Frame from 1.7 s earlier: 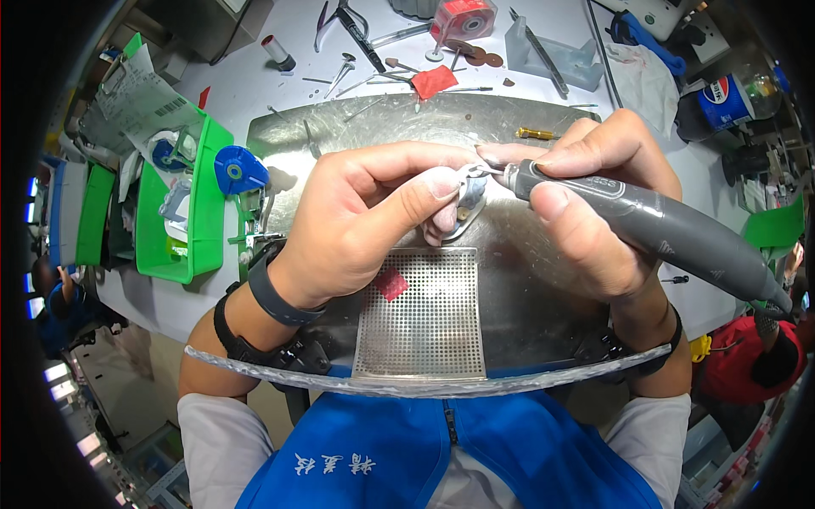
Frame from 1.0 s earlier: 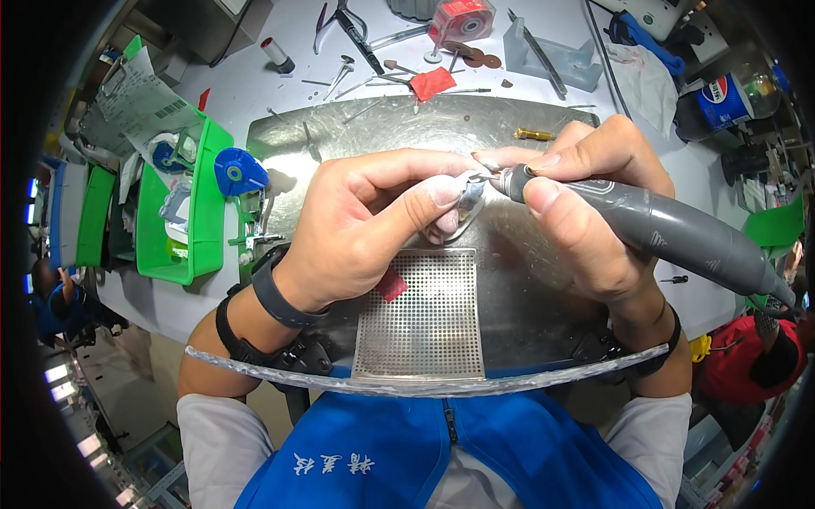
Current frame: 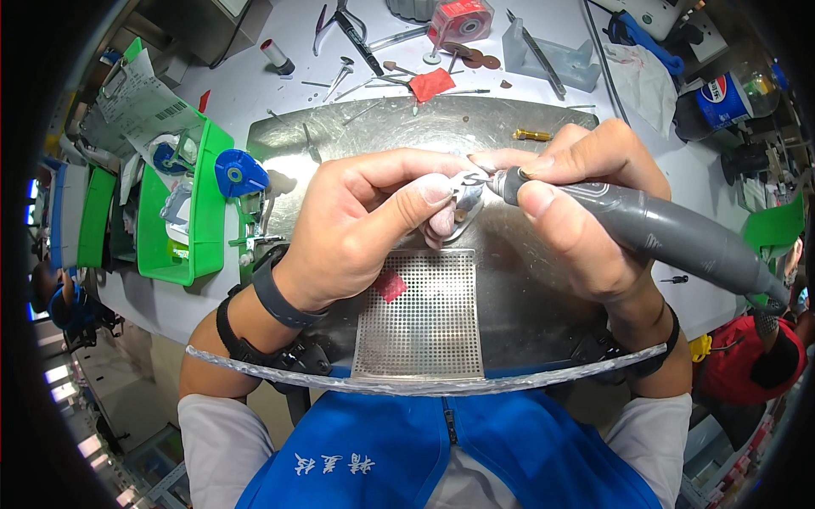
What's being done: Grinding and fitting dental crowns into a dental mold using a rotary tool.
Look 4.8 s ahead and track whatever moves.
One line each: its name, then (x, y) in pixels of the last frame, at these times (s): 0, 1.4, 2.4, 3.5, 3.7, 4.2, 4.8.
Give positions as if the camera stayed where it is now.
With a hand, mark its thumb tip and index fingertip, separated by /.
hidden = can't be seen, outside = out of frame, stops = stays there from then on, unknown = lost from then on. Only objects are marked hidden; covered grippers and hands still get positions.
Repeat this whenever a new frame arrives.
gray rotary handpiece: (637, 221) (648, 170) (593, 194) (605, 174) stops
blue-gray dental mold on white base: (463, 209) (463, 209) (446, 181) (475, 213) (476, 219) (476, 216) (472, 202)
left hand: (443, 181)/(471, 170) (421, 207)/(439, 180) (411, 166)/(424, 114) (417, 209)/(456, 156) (430, 217)/(454, 160) (421, 208)/(453, 159) (420, 195)/(456, 140)
right hand: (538, 200)/(550, 174) (572, 121)/(561, 93) (499, 150)/(504, 129) (507, 155)/(510, 118) (507, 157)/(508, 118) (510, 158)/(508, 121) (509, 158)/(505, 114)

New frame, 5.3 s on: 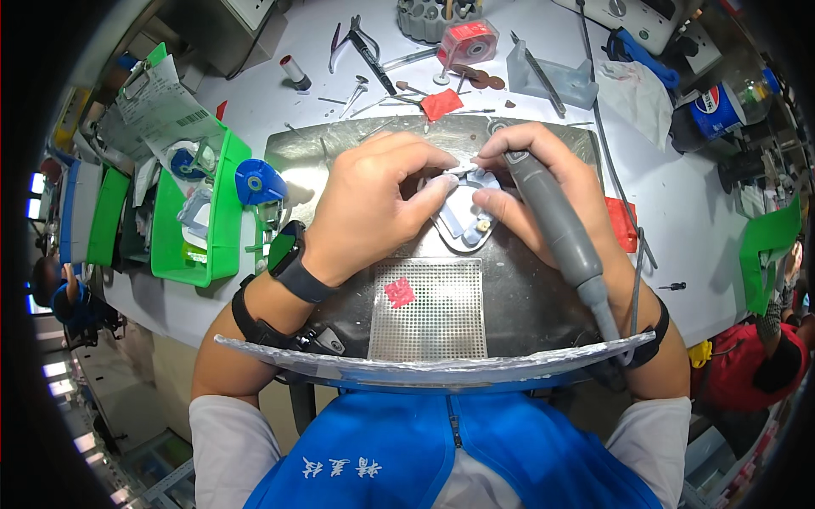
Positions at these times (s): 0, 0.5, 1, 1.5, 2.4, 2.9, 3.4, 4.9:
gray rotary handpiece: (555, 220) (550, 226) (546, 232) (613, 205) (619, 232) (612, 244) stops
small white dental crown bridge: (458, 171) (461, 176) (456, 177) (443, 155) (455, 177) (463, 188) stops
left hand: (445, 186)/(455, 160) (452, 185)/(443, 176) (448, 189)/(445, 175) (423, 167)/(440, 138) (425, 172)/(454, 140) (441, 191)/(459, 152) (438, 187)/(463, 147) (445, 197)/(468, 159)
right hand: (484, 194)/(492, 152) (472, 226)/(488, 161) (476, 248)/(487, 169) (526, 170)/(515, 124) (558, 223)/(562, 179) (534, 230)/(537, 197) (545, 233)/(546, 196) (540, 213)/(546, 184)

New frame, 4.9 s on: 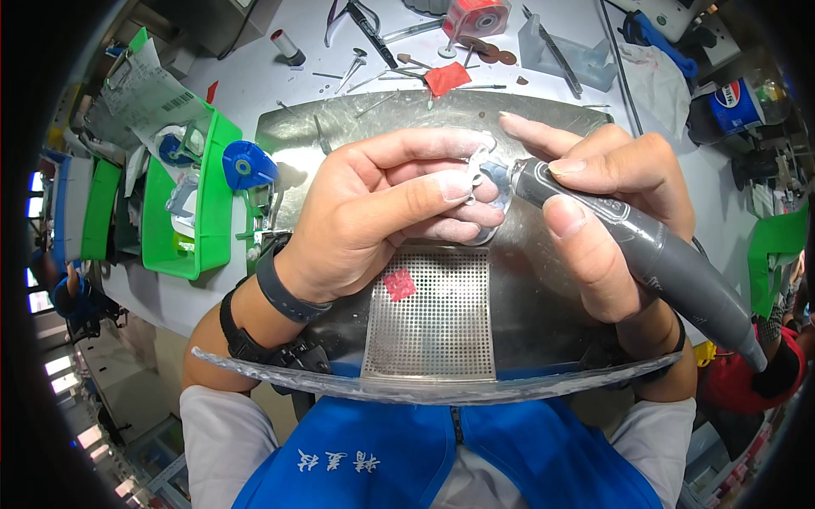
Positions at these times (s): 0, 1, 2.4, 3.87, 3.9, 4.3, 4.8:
gray rotary handpiece: (643, 244) (661, 196) (615, 178) (593, 201) (588, 204) (562, 220) (659, 213)
blue-gray dental mold on white base: (484, 204) (484, 204) (482, 196) (469, 197) stops
small white dental crown bridge: (476, 169) (464, 147) (454, 150) (466, 154) (467, 153) (462, 153) (455, 145)
left hand: (452, 182)/(478, 139) (441, 159)/(458, 133) (438, 170)/(447, 124) (444, 177)/(455, 145) (448, 174)/(453, 149) (453, 167)/(455, 149) (433, 162)/(437, 130)
right hand: (563, 207)/(571, 174) (573, 152)/(568, 129) (519, 157)/(524, 131) (504, 172)/(517, 122) (502, 174)/(516, 124) (476, 220)/(496, 145) (570, 159)/(554, 114)

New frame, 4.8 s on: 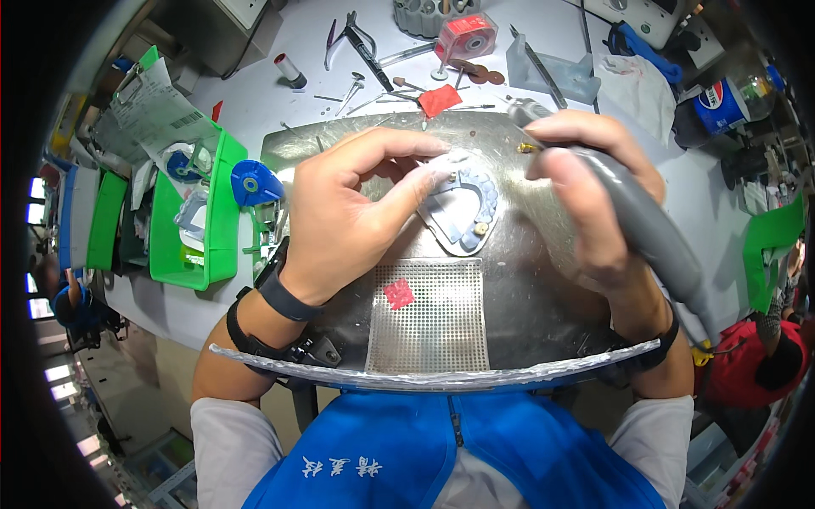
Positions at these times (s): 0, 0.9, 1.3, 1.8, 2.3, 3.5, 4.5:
gray rotary handpiece: (637, 214) (644, 214) (631, 212) (622, 255) (612, 262) (612, 266) (613, 271)
small white dental crown bridge: (447, 162) (444, 178) (443, 161) (479, 190) stops
left hand: (427, 178)/(430, 149) (430, 192)/(441, 169) (429, 177)/(444, 153) (458, 203)/(476, 178) (460, 203)/(477, 179) (461, 210)/(475, 183) (463, 212)/(475, 187)
right hand: (550, 170)/(535, 130) (561, 194)/(568, 164) (556, 186)/(557, 155) (546, 241)/(549, 203) (520, 228)/(528, 208) (519, 237)/(529, 216) (522, 243)/(537, 224)

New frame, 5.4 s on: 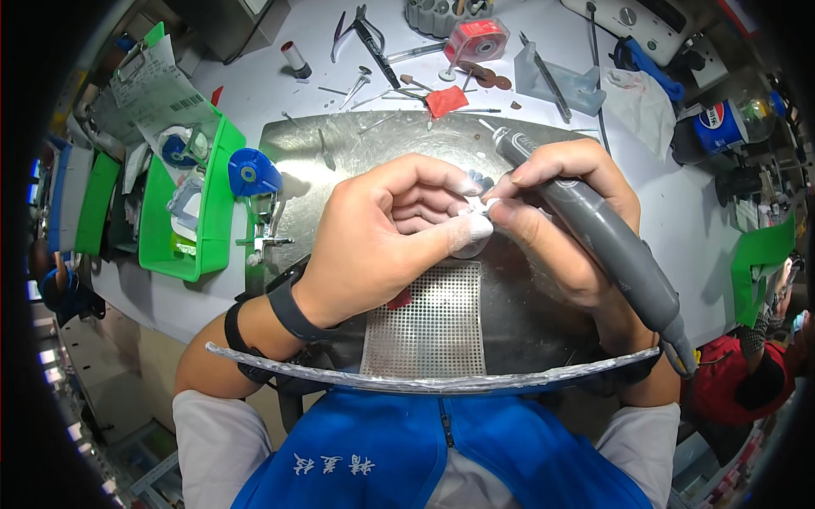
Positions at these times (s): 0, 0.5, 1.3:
gray rotary handpiece: (599, 232) (589, 256) (627, 204)
small white dental crown bridge: (476, 206) (483, 213) (464, 184)
left hand: (467, 228)/(469, 190) (472, 230)/(481, 206) (453, 195)/(472, 172)
right hand: (507, 210)/(520, 175) (511, 222)/(521, 209) (568, 161)/(558, 121)

